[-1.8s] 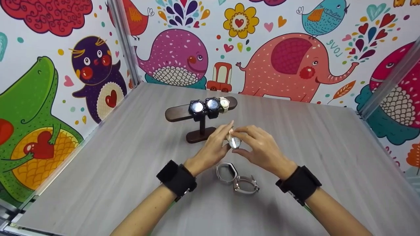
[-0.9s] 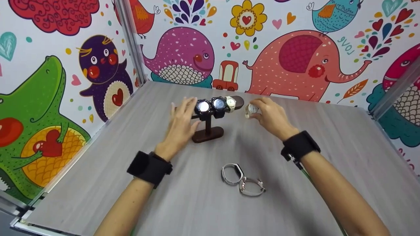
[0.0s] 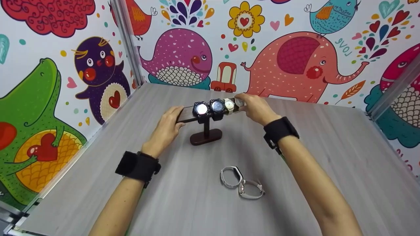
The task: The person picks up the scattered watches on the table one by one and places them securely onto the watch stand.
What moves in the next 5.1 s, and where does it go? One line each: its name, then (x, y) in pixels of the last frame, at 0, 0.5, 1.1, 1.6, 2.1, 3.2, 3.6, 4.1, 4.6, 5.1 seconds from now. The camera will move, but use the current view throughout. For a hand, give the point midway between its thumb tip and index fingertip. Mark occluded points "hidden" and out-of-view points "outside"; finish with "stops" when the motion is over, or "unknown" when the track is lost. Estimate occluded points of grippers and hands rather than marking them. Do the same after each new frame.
white round-faced watch: (251, 189) (251, 189) (251, 189) (251, 189) (251, 189) (248, 187) (246, 174) (248, 166) (246, 166) (219, 158)
left hand: (184, 117) (184, 117) (209, 129) (237, 158) (239, 184) (242, 193) (246, 176) (251, 171) (248, 169) (221, 161)
right hand: (237, 108) (235, 108) (240, 117) (248, 147) (247, 176) (249, 192) (249, 180) (249, 171) (245, 170) (241, 149)

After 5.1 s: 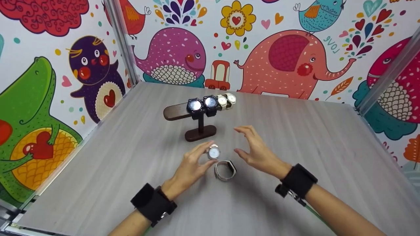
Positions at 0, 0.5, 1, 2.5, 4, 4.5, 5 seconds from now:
white round-faced watch: (213, 152) (178, 130) (162, 115) (177, 109) (182, 109) stops
left hand: (215, 154) (180, 133) (164, 118) (180, 112) (180, 115) (218, 147) (229, 171)
right hand: (234, 142) (231, 114) (227, 103) (225, 106) (230, 113) (231, 144) (232, 173)

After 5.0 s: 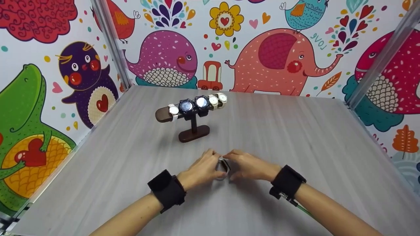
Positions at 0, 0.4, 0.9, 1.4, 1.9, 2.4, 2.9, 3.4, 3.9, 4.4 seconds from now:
gray fitness band with black screen: (224, 167) (224, 168) (217, 162) (215, 144) (218, 147) (219, 149) (187, 135) (157, 122) (158, 117) (162, 116)
left hand: (223, 169) (222, 178) (216, 167) (215, 149) (219, 151) (219, 152) (189, 138) (159, 125) (159, 121) (163, 120)
right hand: (226, 171) (225, 172) (223, 165) (222, 151) (223, 151) (223, 152) (225, 134) (219, 107) stops

